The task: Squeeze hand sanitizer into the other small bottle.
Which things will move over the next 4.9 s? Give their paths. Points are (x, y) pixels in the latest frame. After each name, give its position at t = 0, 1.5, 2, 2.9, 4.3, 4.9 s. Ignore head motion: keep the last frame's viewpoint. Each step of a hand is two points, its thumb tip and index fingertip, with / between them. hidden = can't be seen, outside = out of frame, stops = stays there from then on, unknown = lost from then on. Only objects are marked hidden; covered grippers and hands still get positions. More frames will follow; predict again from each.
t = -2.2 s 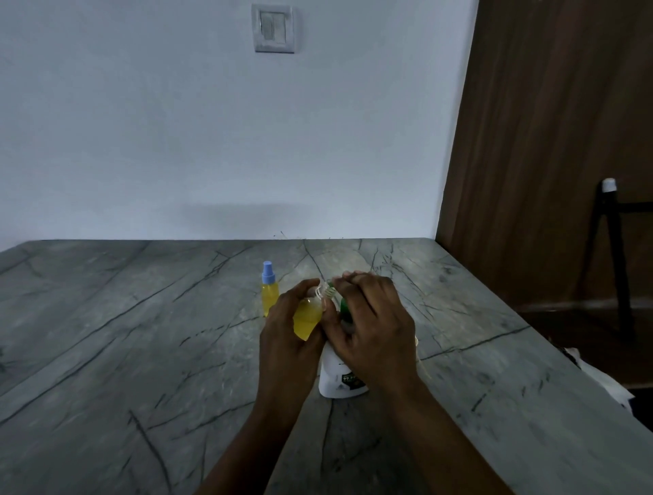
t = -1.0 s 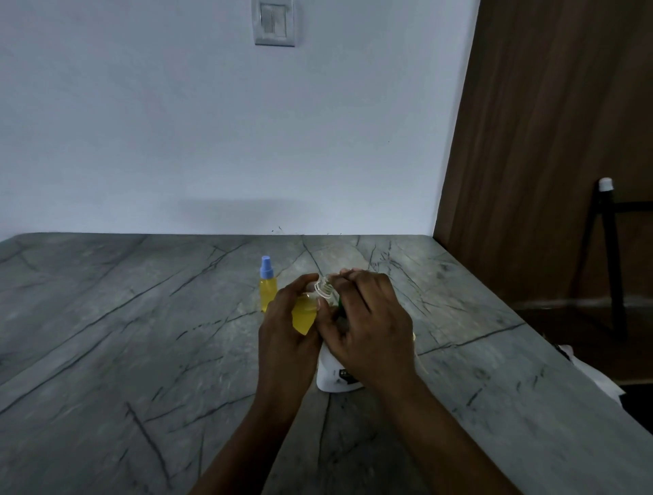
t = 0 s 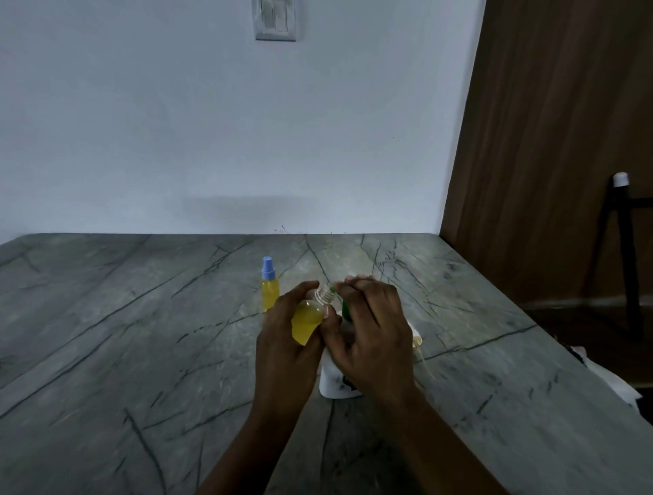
right hand: (332, 299)/(340, 283) (345, 292)/(344, 267) (345, 295)/(341, 282) (345, 296)/(342, 272) (343, 296)/(342, 273) (338, 303)/(340, 287)

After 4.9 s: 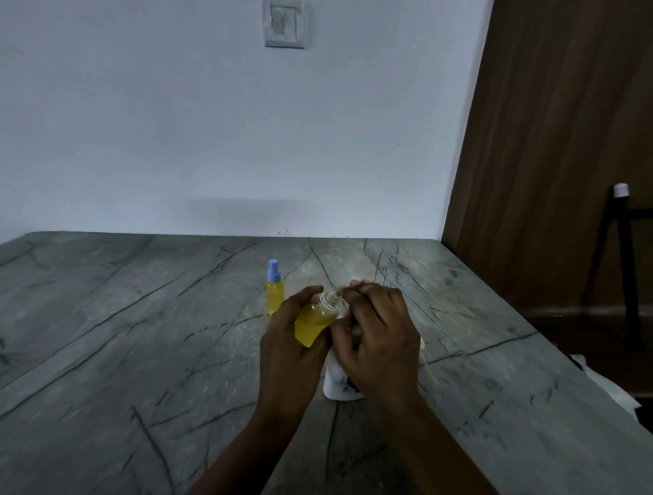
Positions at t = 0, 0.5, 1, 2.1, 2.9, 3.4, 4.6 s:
right hand: (345, 306)/(347, 290) (350, 298)/(348, 278) (343, 305)/(347, 288) (347, 303)/(346, 285) (351, 295)/(348, 275) (352, 304)/(348, 287) (356, 302)/(350, 285)

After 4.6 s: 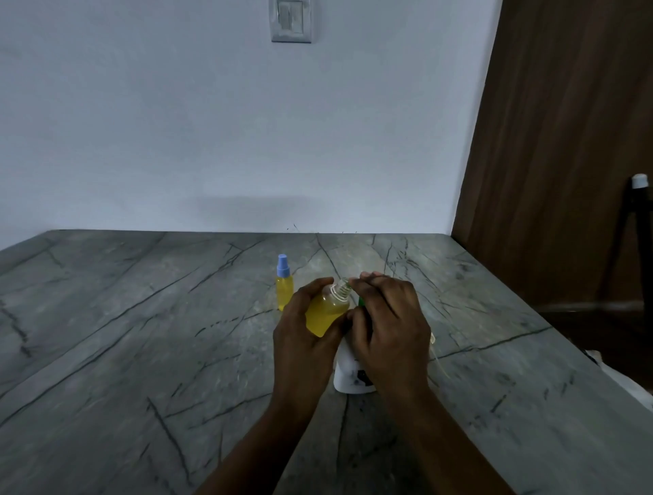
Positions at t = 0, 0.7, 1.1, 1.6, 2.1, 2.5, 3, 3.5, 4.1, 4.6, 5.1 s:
right hand: (366, 295)/(360, 279) (365, 291)/(359, 269) (366, 293)/(360, 275) (364, 298)/(360, 280) (361, 293)/(358, 270) (358, 290)/(358, 274) (356, 294)/(358, 279) stops

